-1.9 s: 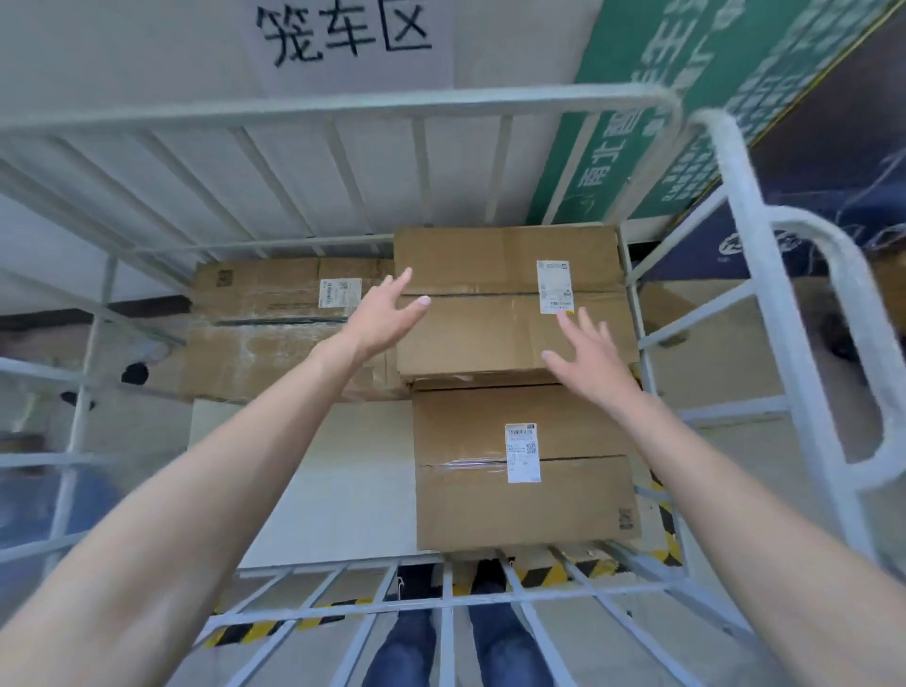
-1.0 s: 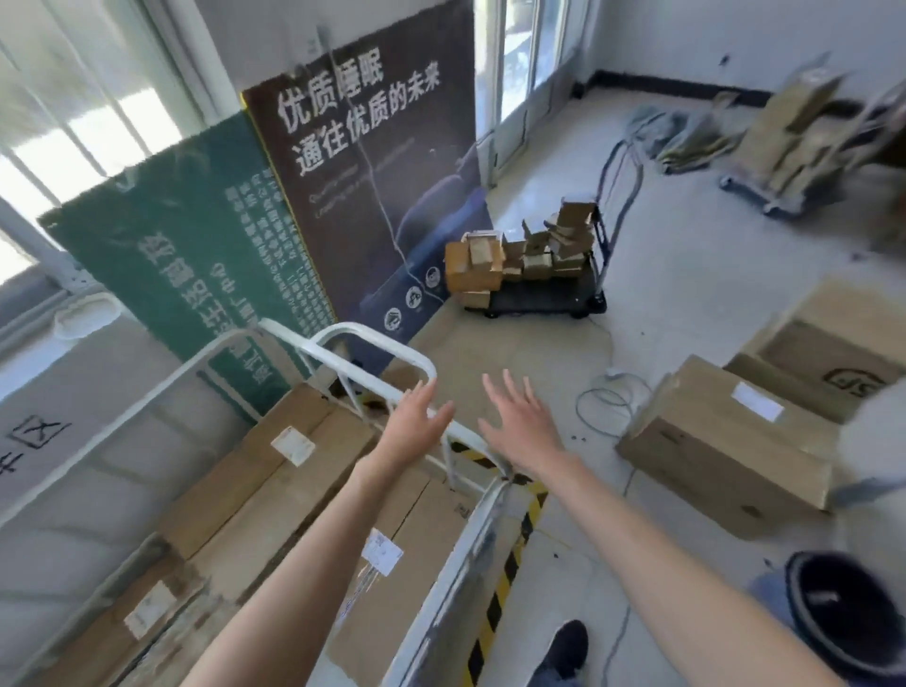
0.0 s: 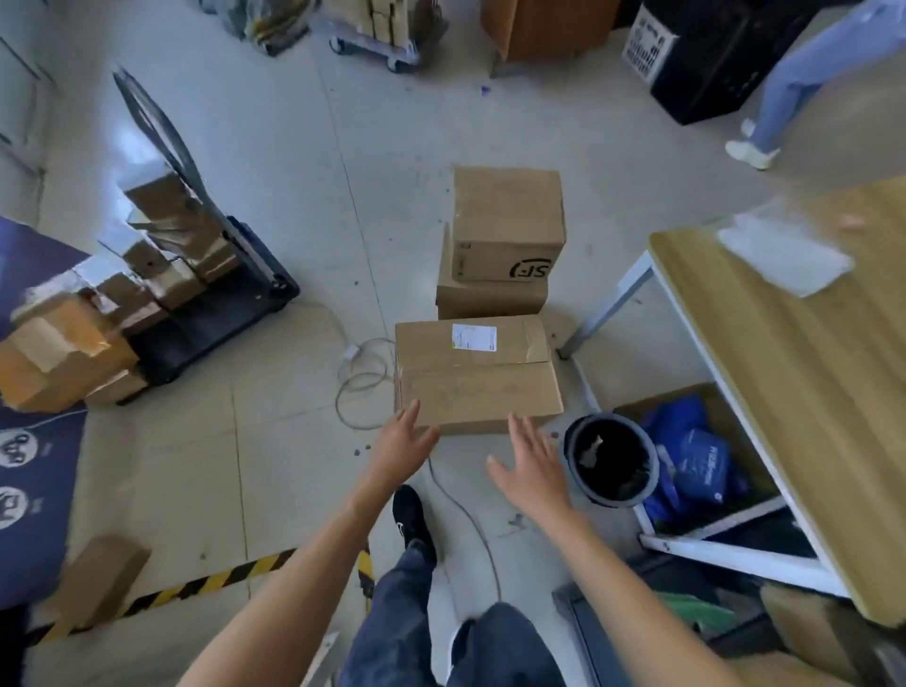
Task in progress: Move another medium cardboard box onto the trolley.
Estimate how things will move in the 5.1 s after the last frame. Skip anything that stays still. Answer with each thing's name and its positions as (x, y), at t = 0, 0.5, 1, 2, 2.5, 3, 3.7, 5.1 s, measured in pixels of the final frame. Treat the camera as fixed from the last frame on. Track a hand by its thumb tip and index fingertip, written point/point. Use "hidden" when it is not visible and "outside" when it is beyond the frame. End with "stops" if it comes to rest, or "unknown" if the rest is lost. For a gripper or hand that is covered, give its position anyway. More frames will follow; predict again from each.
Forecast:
medium cardboard box with red 40: (476, 371) (476, 371) (473, 368) (179, 478) outside outside outside outside
left hand: (439, 424)/(421, 396) (448, 376)/(420, 364) (425, 382)/(404, 382) (52, 686)/outside unknown
right hand: (492, 453)/(517, 410) (520, 381)/(539, 361) (528, 386)/(558, 373) (301, 375)/(314, 323) outside outside outside outside

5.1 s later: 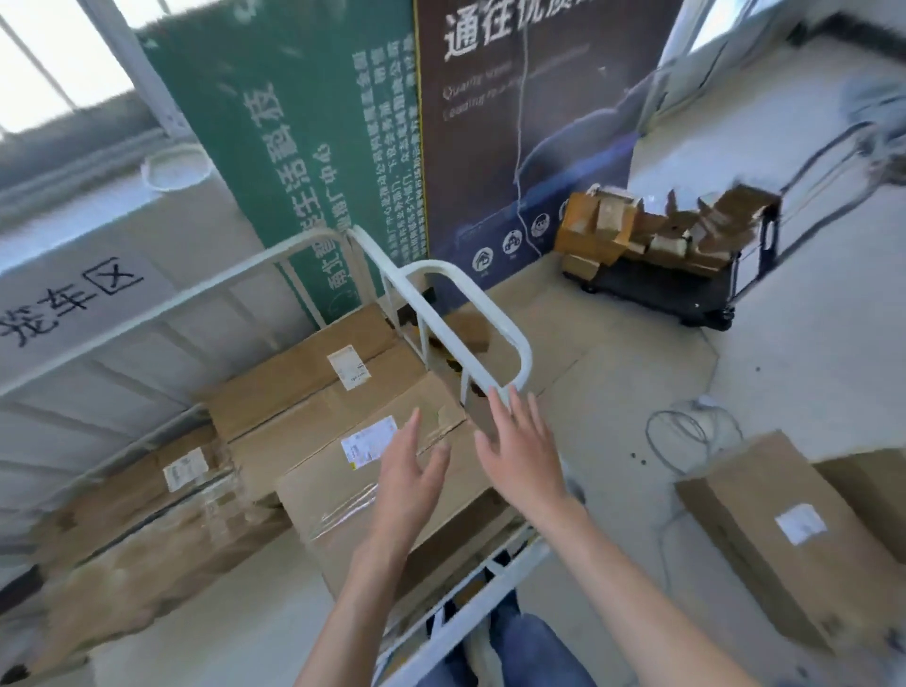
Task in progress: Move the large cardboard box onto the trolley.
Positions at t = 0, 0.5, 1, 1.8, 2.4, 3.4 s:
large cardboard box with label and QR code: (793, 538) (793, 538) (793, 538) (793, 538) (810, 525) (857, 458)
left hand: (444, 439)/(417, 406) (834, 563)/(802, 488) outside (882, 517)/(851, 491) (754, 488)/(724, 461) (788, 405)/(760, 399)
right hand: (477, 426)/(494, 381) (841, 585)/(895, 556) outside outside (855, 606)/(891, 636) outside

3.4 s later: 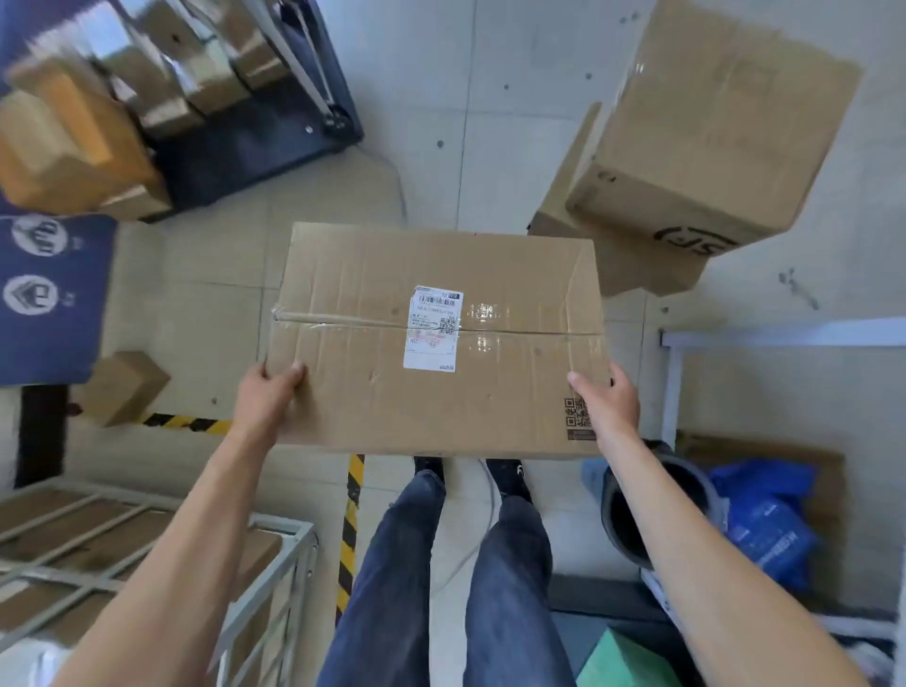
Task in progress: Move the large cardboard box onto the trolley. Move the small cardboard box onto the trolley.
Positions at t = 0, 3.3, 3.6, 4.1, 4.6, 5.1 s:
large cardboard box with label and QR code: (439, 337) outside outside stops
right hand: (571, 376)/(596, 364) outside outside outside outside outside

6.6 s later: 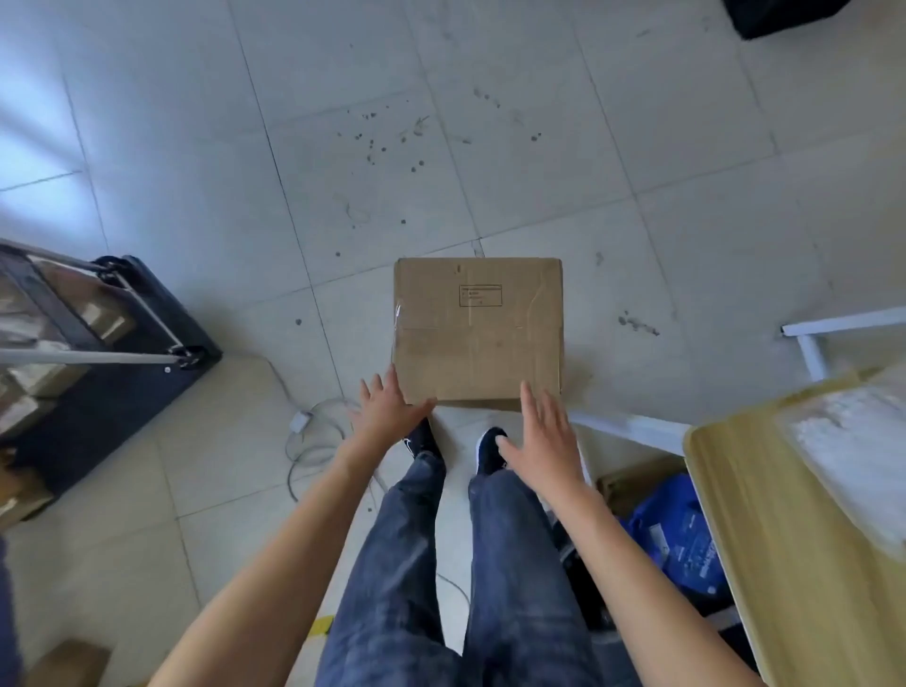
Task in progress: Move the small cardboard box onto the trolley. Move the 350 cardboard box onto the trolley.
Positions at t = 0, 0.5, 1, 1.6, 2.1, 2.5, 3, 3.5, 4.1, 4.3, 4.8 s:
small SF cardboard box: (478, 329) (483, 326) (268, 344) outside outside outside outside outside outside stops
left hand: (436, 399)/(389, 361) (442, 351)/(408, 341) (227, 453)/(168, 463) outside outside outside outside outside outside outside outside/(333, 669)
right hand: (500, 432)/(531, 379) (527, 349)/(549, 334) (361, 333)/(367, 279) outside outside outside outside outside outside outside outside/(528, 654)

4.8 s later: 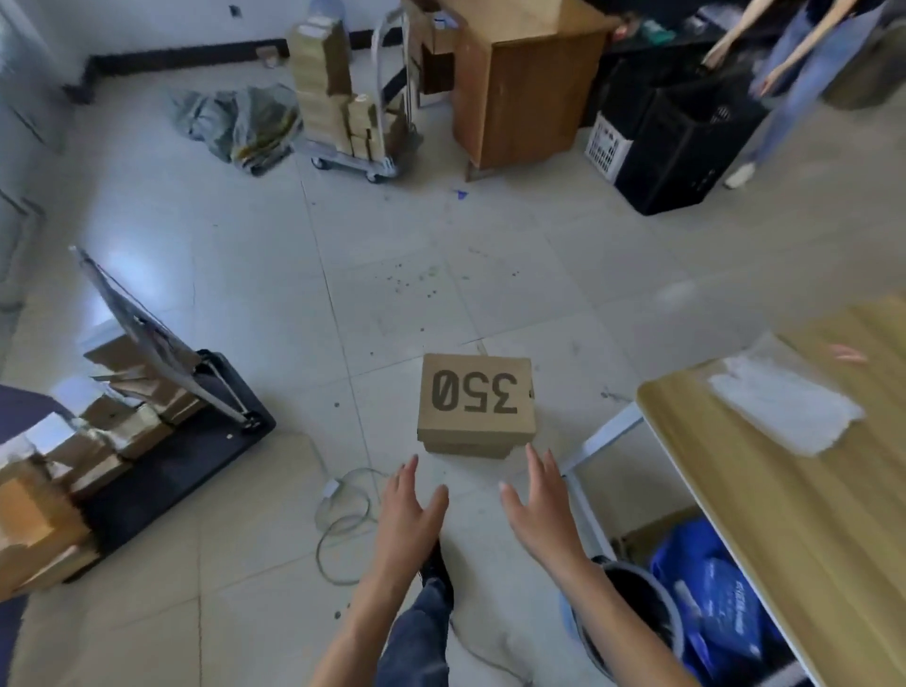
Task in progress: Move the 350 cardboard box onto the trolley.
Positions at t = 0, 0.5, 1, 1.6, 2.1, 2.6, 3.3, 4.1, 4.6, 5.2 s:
cardboard box marked 350: (476, 397) (476, 397) (477, 385) (455, 374) (289, 408) outside hidden hidden hidden hidden
left hand: (443, 486)/(412, 456) (447, 383)/(427, 373) (444, 399)/(417, 396) (420, 397)/(402, 398) (233, 489)/(186, 516) outside unknown
right hand: (504, 480)/(532, 443) (520, 391)/(543, 374) (515, 397)/(543, 387) (500, 382)/(520, 375) (358, 370)/(363, 353) outside unknown

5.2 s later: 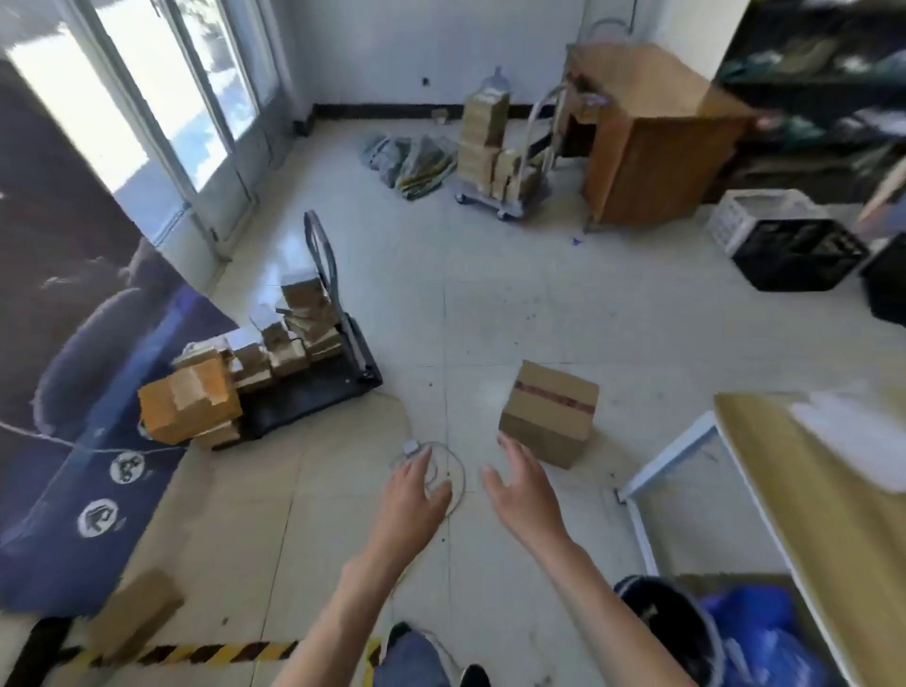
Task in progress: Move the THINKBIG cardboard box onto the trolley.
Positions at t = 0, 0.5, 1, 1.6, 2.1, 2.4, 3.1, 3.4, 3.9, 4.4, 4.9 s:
cardboard box with THINKBIG tape: (549, 411) (549, 411) (549, 411) (547, 428) (537, 385) (513, 327) (342, 380) (236, 621) outside outside outside
left hand: (445, 478)/(427, 444) (545, 356)/(535, 338) (549, 355)/(539, 346) (531, 392)/(513, 391) (521, 351)/(508, 350) (501, 284)/(486, 286) (358, 366)/(323, 408) outside unknown
right hand: (487, 464)/(499, 432) (586, 361)/(602, 354) (596, 369)/(608, 368) (574, 411)/(597, 417) (574, 366)/(580, 362) (568, 288)/(570, 278) (412, 287)/(391, 266) (301, 472)/(264, 445) outside outside unknown

